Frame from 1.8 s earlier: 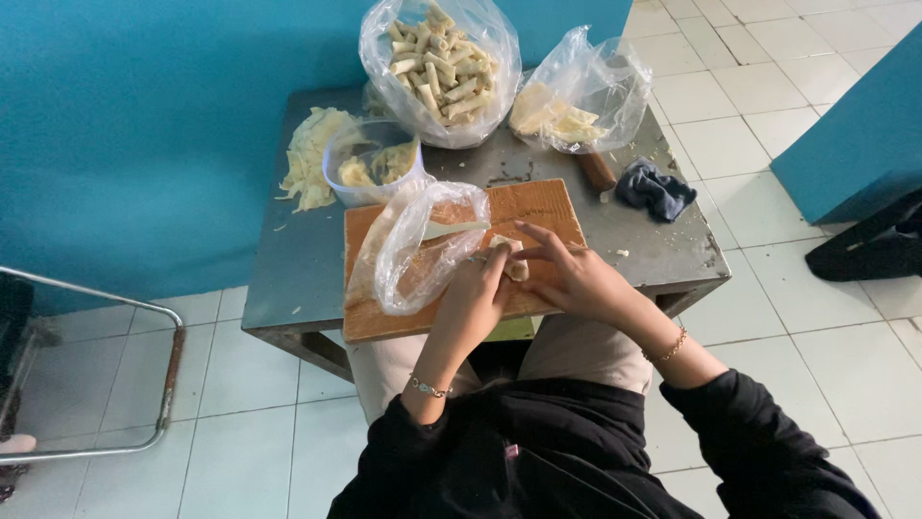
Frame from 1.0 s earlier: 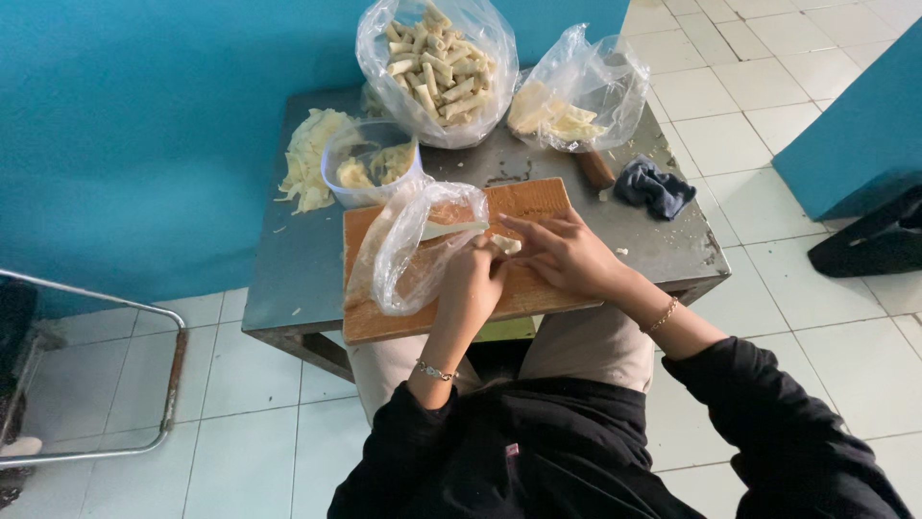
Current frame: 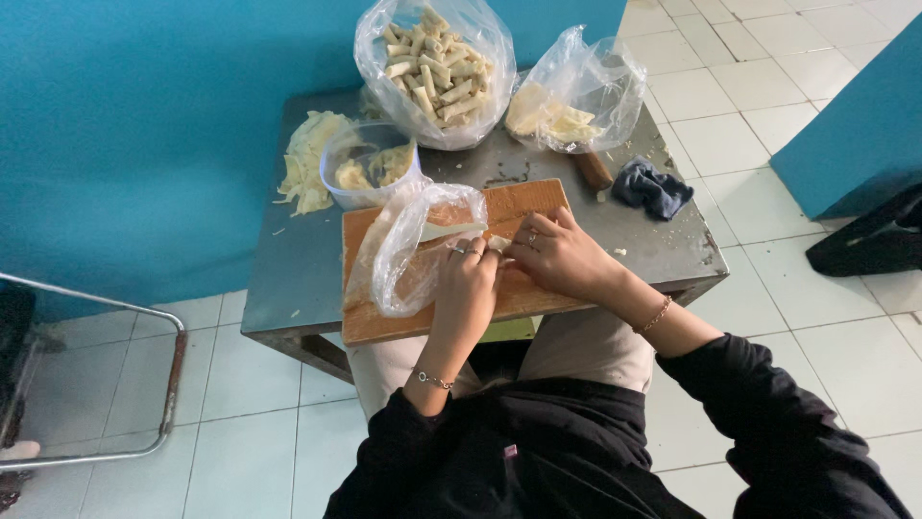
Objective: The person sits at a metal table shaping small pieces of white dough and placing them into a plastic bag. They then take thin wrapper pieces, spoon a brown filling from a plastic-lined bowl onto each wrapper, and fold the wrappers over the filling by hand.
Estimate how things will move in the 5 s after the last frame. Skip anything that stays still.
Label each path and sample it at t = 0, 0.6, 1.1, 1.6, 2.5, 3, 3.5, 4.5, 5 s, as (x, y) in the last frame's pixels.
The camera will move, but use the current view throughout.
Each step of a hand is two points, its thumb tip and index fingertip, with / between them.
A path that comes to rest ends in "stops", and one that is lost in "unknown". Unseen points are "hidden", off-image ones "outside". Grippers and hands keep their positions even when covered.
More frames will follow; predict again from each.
small rolled pastry wrapper: (500, 247) (499, 246) (496, 242) (498, 245) (493, 229) (474, 26) hidden hidden hidden
stack of thin pale wrappers: (568, 124) (568, 124) (568, 124) (568, 124) (568, 124) (563, 127) (560, 129) (505, 273) (489, 294)
left hand: (496, 266)/(495, 257) (485, 262)/(487, 253) (484, 261)/(486, 255) (482, 256)/(487, 247) (460, 283)/(460, 262) (480, 299)/(480, 283) (491, 302)/(493, 285) (505, 308)/(505, 285) (487, 320)/(485, 313)
right hand: (516, 270)/(509, 255) (510, 265)/(507, 251) (515, 254)/(506, 245) (504, 253)/(503, 242) (494, 238)/(489, 224) (477, 70)/(489, 10) (562, 135)/(565, 124) (521, 308)/(516, 281) (505, 333)/(508, 305)

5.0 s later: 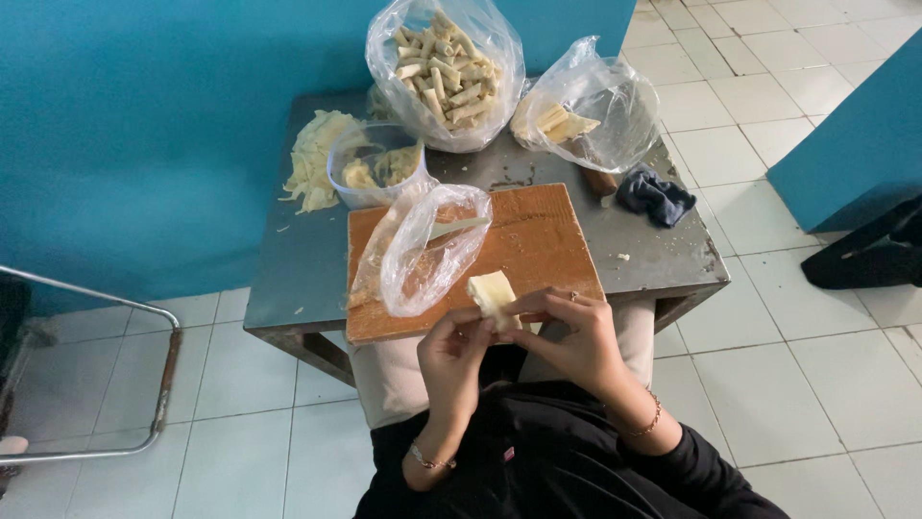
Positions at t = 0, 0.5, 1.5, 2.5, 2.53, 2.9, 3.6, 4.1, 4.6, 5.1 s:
stack of thin pale wrappers: (493, 296) (487, 304) (493, 307) (494, 320) (494, 319) (501, 330) (429, 329) (507, 306) (552, 148) (552, 148)
triangular pastry wrapper: hidden hidden hidden hidden hidden hidden hidden (486, 306) (501, 281) (501, 281)
left hand: (489, 322)/(487, 315) (502, 334)/(483, 316) (503, 343)/(492, 336) (497, 343)/(480, 345) (496, 344)/(479, 345) (486, 343)/(471, 351) (403, 338)/(393, 346) (495, 326)/(483, 326) (531, 345)/(524, 339) (483, 323)/(476, 322)
right hand: (507, 334)/(511, 308) (516, 336)/(512, 319) (511, 333)/(511, 320) (506, 336)/(510, 308) (500, 343)/(508, 309) (527, 306)/(522, 300) (547, 235)/(547, 230) (512, 301)/(496, 269) (533, 185)/(532, 168) (442, 149)/(438, 149)

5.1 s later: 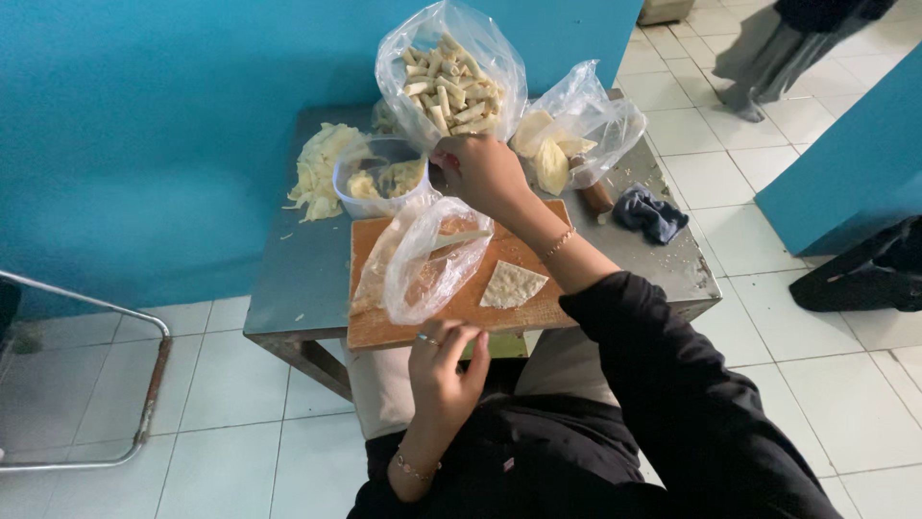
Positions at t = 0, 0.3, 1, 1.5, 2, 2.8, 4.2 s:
left hand: (481, 334)/(475, 333) (412, 310)/(381, 285) (415, 307)/(408, 286) (413, 306)/(407, 284) (411, 303)/(405, 283) (411, 301)/(403, 281) (529, 333)/(510, 291)
right hand: (444, 164)/(440, 163) (432, 175)/(426, 167) (397, 183)/(388, 160) (391, 188)/(385, 164) (391, 178)/(389, 149) (403, 169)/(400, 148) (536, 297)/(507, 258)

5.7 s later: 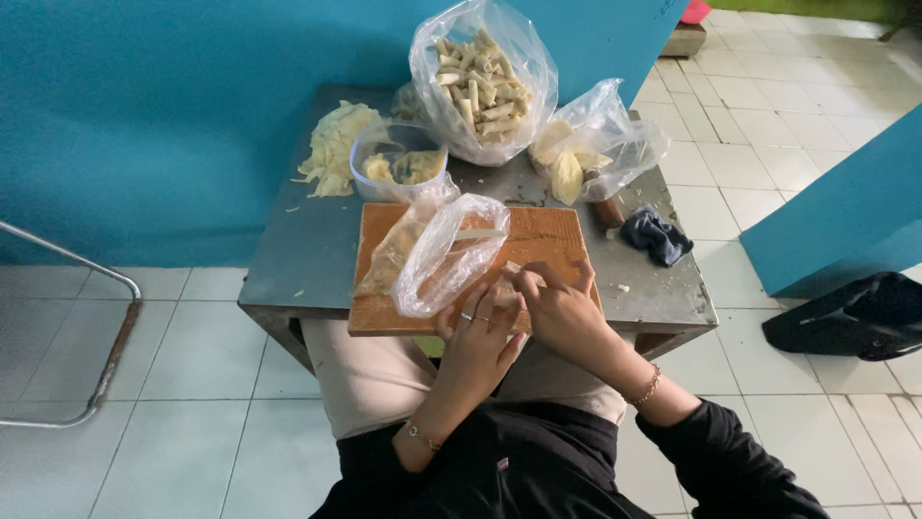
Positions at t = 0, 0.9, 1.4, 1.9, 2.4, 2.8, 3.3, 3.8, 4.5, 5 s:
white plastic spoon: (477, 235) (477, 235) (459, 236) (454, 242) (445, 244) (447, 247) (490, 253) (550, 274) (543, 279) (514, 254)
left hand: (523, 337)/(519, 298) (516, 334)/(509, 319) (416, 295)/(407, 268) (404, 298)/(398, 258) (408, 300)/(402, 258) (409, 298)/(401, 257) (408, 301)/(396, 256) (449, 314)/(450, 292) (453, 318)/(456, 303) (460, 323)/(462, 308)
right hand: (522, 308)/(509, 269) (530, 311)/(525, 287) (479, 244)/(485, 238) (475, 237)/(473, 234) (463, 241)/(461, 238) (468, 240)/(467, 238) (535, 248)/(537, 242) (593, 274)/(594, 264) (597, 286)/(585, 275) (569, 270)/(560, 259)

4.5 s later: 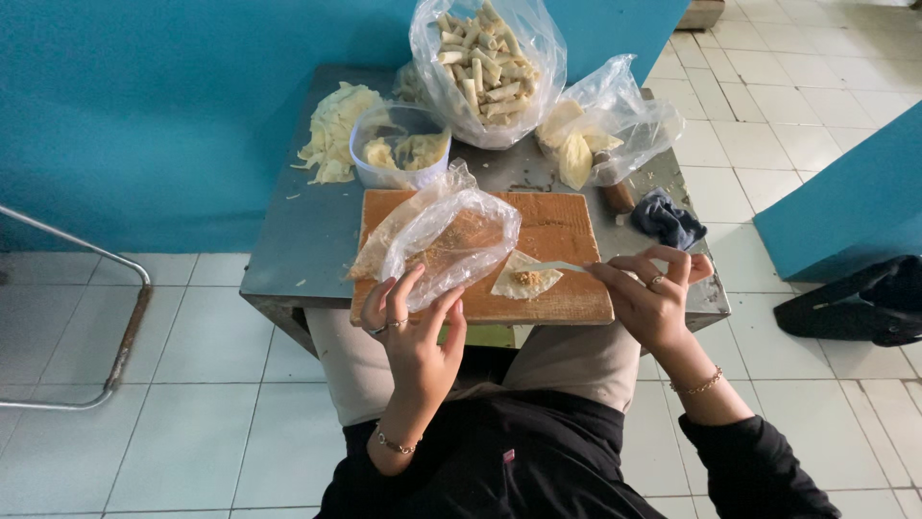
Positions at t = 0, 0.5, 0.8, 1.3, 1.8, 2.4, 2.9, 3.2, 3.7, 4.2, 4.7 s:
white plastic spoon: (549, 267) (519, 242) (461, 246) stops
left hand: (457, 306)/(460, 292) (464, 311)/(466, 297) (501, 318)/(498, 303) (502, 316)/(495, 294) (507, 312)/(486, 284) (507, 295)/(508, 256) (528, 268)/(525, 235) (509, 277)/(508, 251) (495, 285)/(488, 276) (512, 267)/(511, 240) (510, 295)/(517, 253)
right hand: (605, 273)/(593, 262) (576, 257)/(567, 246) (533, 257)/(507, 225) (577, 261)/(565, 243) (558, 280)/(561, 268) (541, 279)/(552, 265) (539, 278)/(557, 230) (533, 275)/(553, 225) (534, 274)/(556, 225) (531, 276)/(553, 226) (528, 281)/(534, 225)

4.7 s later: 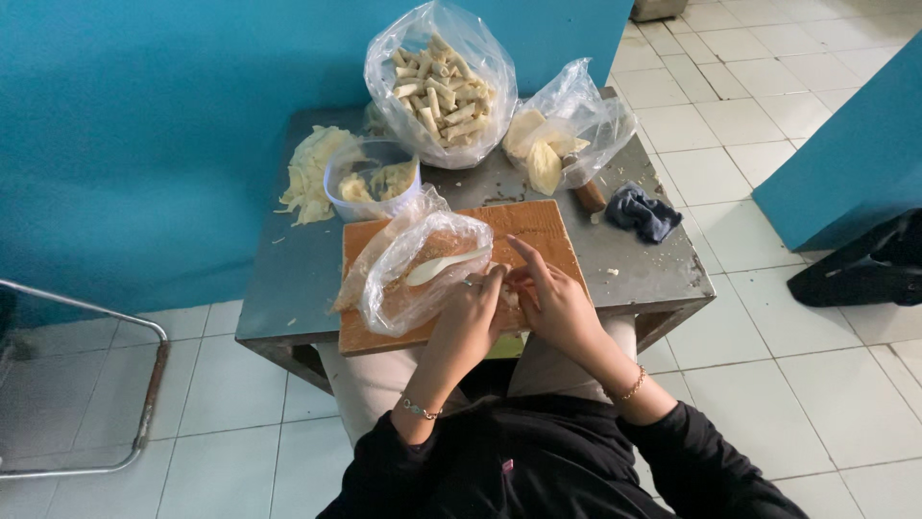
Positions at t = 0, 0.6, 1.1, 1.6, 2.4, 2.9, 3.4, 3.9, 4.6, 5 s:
triangular pastry wrapper: (509, 294) (502, 275) (502, 278) (505, 273) (506, 272) (500, 269) (492, 262) (488, 261) (565, 19) hidden
left hand: (502, 307)/(503, 264) (506, 288)/(502, 282) (483, 287)/(493, 273) (493, 293)/(501, 280) (498, 286)/(497, 284) (483, 285)/(489, 275) (484, 276)/(484, 266) (481, 294)/(480, 274) (438, 319)/(442, 299) (417, 315)/(419, 295)
right hand: (518, 290)/(514, 235) (518, 292)/(508, 231) (510, 278)/(507, 270) (515, 293)/(510, 276) (511, 283)/(510, 274) (509, 277)/(508, 266) (516, 273)/(495, 263) (493, 268)/(491, 255) (548, 67)/(562, 41) (503, 196)/(496, 180)

